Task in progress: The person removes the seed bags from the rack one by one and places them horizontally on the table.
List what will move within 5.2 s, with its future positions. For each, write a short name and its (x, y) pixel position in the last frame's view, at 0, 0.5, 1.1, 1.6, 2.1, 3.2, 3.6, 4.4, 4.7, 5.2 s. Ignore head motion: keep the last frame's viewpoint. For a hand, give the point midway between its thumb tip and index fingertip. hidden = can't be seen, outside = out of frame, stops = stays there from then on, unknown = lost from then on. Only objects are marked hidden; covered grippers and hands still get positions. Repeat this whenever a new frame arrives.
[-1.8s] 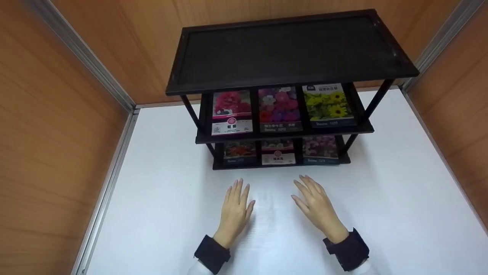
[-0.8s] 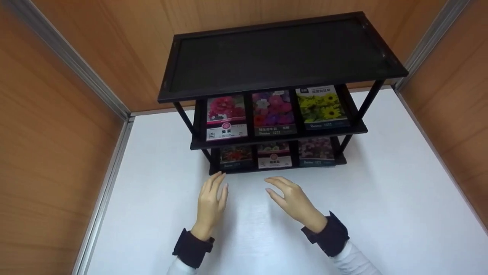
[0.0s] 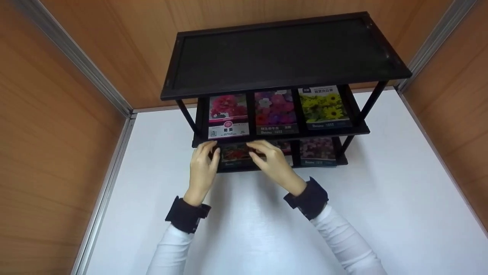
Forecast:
pink hollyhock seed packet: (228, 115) (228, 115) (228, 114) (229, 113) (230, 115) (233, 132) (234, 145) (233, 167) (235, 173) (236, 181)
left hand: (214, 146) (215, 134) (213, 133) (214, 129) (208, 128) (210, 152) (210, 165) (209, 186) (211, 192) (212, 200)
right hand: (245, 149) (239, 129) (240, 125) (244, 124) (249, 120) (254, 145) (255, 158) (255, 182) (256, 189) (255, 196)

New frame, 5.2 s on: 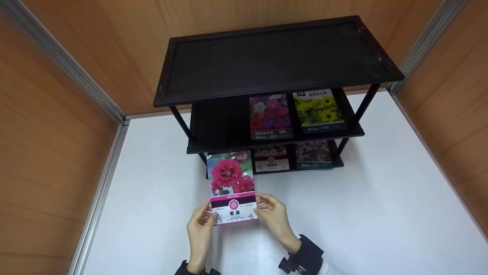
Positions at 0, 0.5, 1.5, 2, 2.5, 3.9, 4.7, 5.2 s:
pink hollyhock seed packet: (232, 187) (229, 193) (225, 202) (221, 207) (216, 209) (215, 209) (214, 210) (202, 213)
left hand: (208, 207) (207, 211) (202, 218) (199, 222) (192, 223) (200, 217) (221, 219) (210, 222)
right hand: (251, 202) (248, 207) (242, 215) (237, 220) (230, 221) (233, 219) (257, 207) (262, 205)

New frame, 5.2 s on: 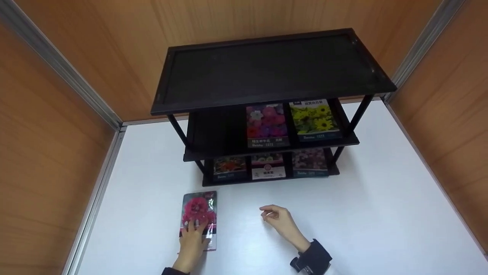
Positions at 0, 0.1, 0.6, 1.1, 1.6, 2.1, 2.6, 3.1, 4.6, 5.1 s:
pink hollyhock seed packet: (198, 221) (194, 221) (181, 222) (173, 223) (168, 223) stops
left hand: (206, 231) (202, 231) (187, 231) (177, 232) (172, 231) (170, 232) (174, 223) (191, 206) (236, 158) (245, 143)
right hand: (259, 213) (260, 213) (268, 210) (271, 209) (274, 210) (274, 210) (274, 207) (280, 200) (286, 153) (281, 139)

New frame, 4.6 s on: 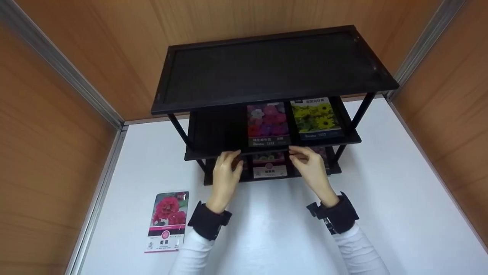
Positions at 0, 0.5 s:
left hand: (237, 157) (246, 141)
right hand: (287, 152) (282, 137)

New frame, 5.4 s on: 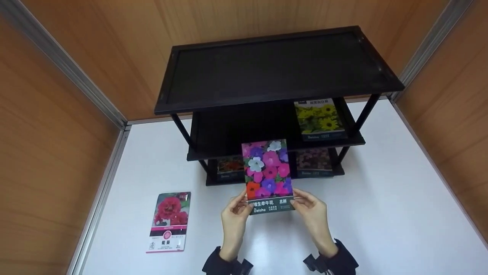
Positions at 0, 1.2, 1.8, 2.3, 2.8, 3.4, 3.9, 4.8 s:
multicolored petunia seed packet: (268, 176) (264, 194) (258, 200) (252, 202) (246, 204) (233, 207) (225, 207) (214, 213)
left hand: (245, 198) (243, 214) (238, 218) (232, 221) (226, 222) (212, 225) (204, 226) (191, 231)
right hand: (290, 196) (284, 214) (277, 217) (270, 219) (264, 220) (250, 222) (242, 224) (228, 229)

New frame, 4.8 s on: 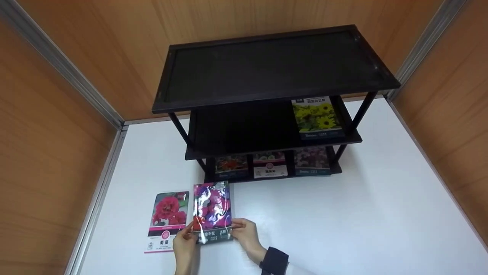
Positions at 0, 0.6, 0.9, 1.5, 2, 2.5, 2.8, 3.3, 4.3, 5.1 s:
left hand: (189, 231) (185, 233) (183, 234) (184, 231) (188, 229) (189, 229) (189, 226) (201, 216) (227, 196) (256, 180)
right hand: (227, 228) (223, 230) (221, 231) (220, 230) (219, 232) (220, 230) (223, 229) (231, 220) (260, 197) (295, 171)

